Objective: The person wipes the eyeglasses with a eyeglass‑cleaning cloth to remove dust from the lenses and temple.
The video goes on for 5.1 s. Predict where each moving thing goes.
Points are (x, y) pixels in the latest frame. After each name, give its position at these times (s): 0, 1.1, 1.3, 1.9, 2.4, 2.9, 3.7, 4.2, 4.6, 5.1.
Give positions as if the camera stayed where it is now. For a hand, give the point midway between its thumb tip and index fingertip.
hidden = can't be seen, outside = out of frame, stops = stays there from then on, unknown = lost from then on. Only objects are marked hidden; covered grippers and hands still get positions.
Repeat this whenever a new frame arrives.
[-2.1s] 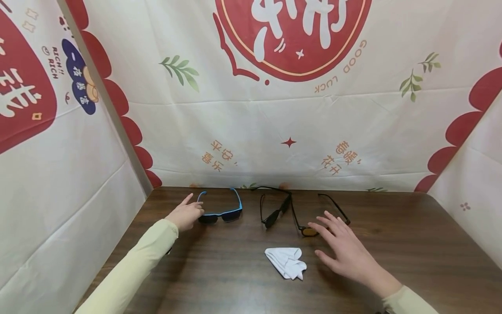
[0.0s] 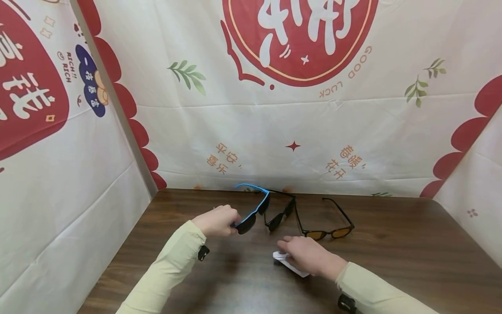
blue-framed sunglasses: (254, 211) (279, 204) (282, 203) (287, 200) (290, 202) (292, 202) (294, 203) (294, 205) stops
white cleaning cloth: (291, 263) (292, 222) (291, 220) (285, 218) (280, 225) (291, 216) (286, 234) (296, 226) (295, 228) (296, 239)
left hand: (244, 231) (271, 226) (275, 226) (277, 223) (280, 226) (281, 229) (283, 228) stops
right hand: (293, 256) (296, 215) (295, 213) (290, 218) (287, 227) (298, 212) (288, 227) (302, 221) (297, 220) (299, 232)

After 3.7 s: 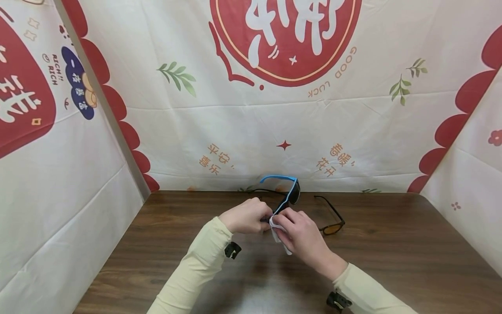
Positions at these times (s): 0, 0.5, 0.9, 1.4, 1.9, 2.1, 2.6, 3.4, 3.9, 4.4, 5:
white cleaning cloth: (278, 232) (288, 223) (287, 225) (288, 236) (293, 224) (290, 225) (280, 237) (291, 225) (281, 241) (292, 230) (284, 232)
right hand: (280, 225) (293, 218) (289, 217) (290, 229) (297, 217) (293, 218) (282, 231) (293, 217) (283, 234) (295, 222) (287, 225)

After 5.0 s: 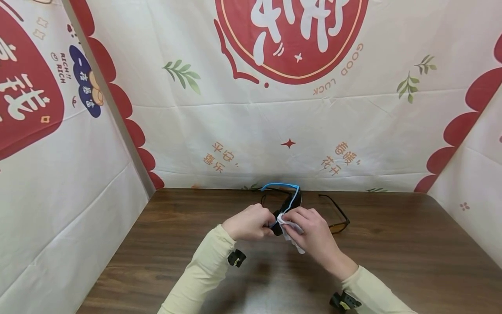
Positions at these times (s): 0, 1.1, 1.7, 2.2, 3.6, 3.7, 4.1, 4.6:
blue-framed sunglasses: (289, 207) (287, 209) (289, 211) (288, 212) (288, 215) (288, 216) stops
white cleaning cloth: (289, 230) (305, 218) (307, 211) (301, 215) (305, 224) (307, 221) (311, 213) (304, 214)
right hand: (291, 223) (311, 207) (314, 201) (309, 208) (311, 213) (314, 211) (317, 206) (311, 212)

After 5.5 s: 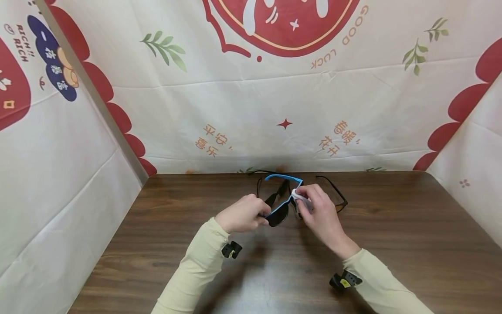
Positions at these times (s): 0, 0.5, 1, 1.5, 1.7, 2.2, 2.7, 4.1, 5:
blue-framed sunglasses: (286, 201) (285, 201) (283, 198) (283, 201) (283, 201) (283, 200) (285, 200) (263, 159) (262, 186)
white cleaning cloth: (300, 199) (305, 197) (294, 202) (305, 196) (302, 194) (300, 198) (301, 195) (291, 236) (292, 238)
left hand: (276, 224) (272, 223) (272, 221) (271, 223) (271, 224) (272, 222) (271, 224) (258, 178) (258, 207)
right hand: (306, 196) (313, 191) (301, 201) (312, 190) (307, 190) (307, 194) (308, 192) (295, 227) (295, 229)

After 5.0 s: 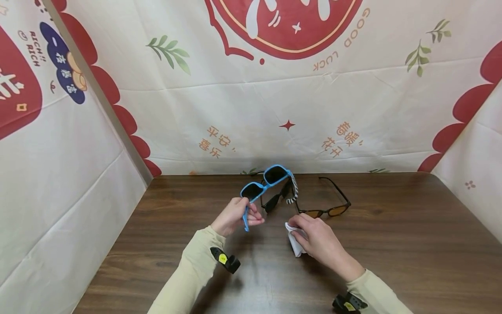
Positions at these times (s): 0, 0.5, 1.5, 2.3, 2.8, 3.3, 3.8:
blue-framed sunglasses: (265, 187) (284, 211) (292, 217) (292, 219) (292, 224) stops
white cleaning cloth: (295, 239) (279, 247) (275, 228) (283, 229) (282, 241) (280, 237) (285, 244)
left hand: (261, 208) (272, 227) (281, 237) stops
right hand: (298, 230) (283, 234) (280, 217) (289, 217) (285, 227) (286, 223) (292, 228)

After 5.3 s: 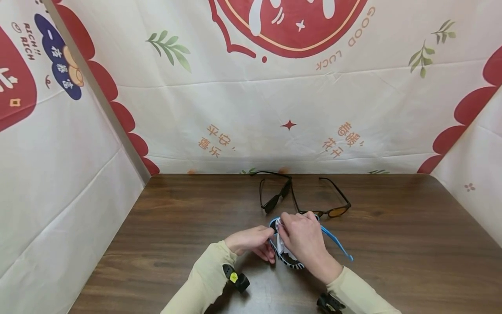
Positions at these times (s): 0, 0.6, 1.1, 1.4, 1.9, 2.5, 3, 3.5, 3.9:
blue-framed sunglasses: (294, 227) (297, 230) (298, 222) (299, 217) (299, 219) (293, 216) (295, 216) stops
white cleaning cloth: (282, 239) (287, 251) (280, 234) (279, 231) (288, 233) (292, 226) (301, 222) (310, 224) (309, 223)
right hand: (290, 228) (294, 234) (289, 225) (287, 226) (298, 224) (303, 218) (312, 211) (320, 215) (319, 211)

